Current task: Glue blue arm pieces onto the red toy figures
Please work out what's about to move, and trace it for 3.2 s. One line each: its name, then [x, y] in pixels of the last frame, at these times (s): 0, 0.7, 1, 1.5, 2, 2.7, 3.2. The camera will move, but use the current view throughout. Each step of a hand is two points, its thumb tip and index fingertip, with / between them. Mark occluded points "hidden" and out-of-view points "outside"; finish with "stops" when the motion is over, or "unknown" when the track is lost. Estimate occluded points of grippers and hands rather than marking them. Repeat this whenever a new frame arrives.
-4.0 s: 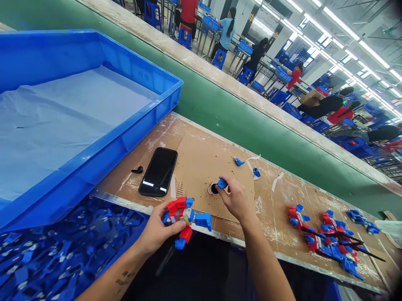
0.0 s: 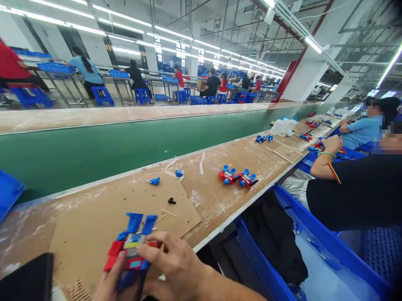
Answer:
red and blue toy robot figure: [133, 249] [224, 192] stops
blue toy limb piece with peg: [150, 224] [221, 182] stops
blue toy limb piece with peg: [179, 174] [194, 176] [202, 178] [226, 198] [222, 198] [214, 195] [217, 201]
right hand: [132, 294]/[136, 248] [230, 195]/[230, 185] [243, 195]/[250, 189] [226, 208]/[227, 195] [223, 204]/[218, 195] [218, 202]/[213, 194] [221, 200]/[214, 201]

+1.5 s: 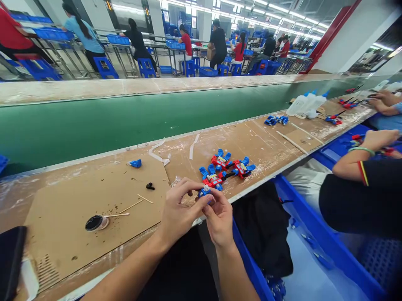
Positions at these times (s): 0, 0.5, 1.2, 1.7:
blue toy limb piece with peg: [205, 193] [198, 192] [189, 188] [191, 196]
left hand: [208, 195]/[206, 189] [198, 197]/[198, 187] [184, 199]/[181, 188] [189, 208]/[182, 201]
right hand: [202, 204]/[206, 189] [197, 200]/[199, 187] [193, 197]/[191, 186] [195, 195]/[189, 194]

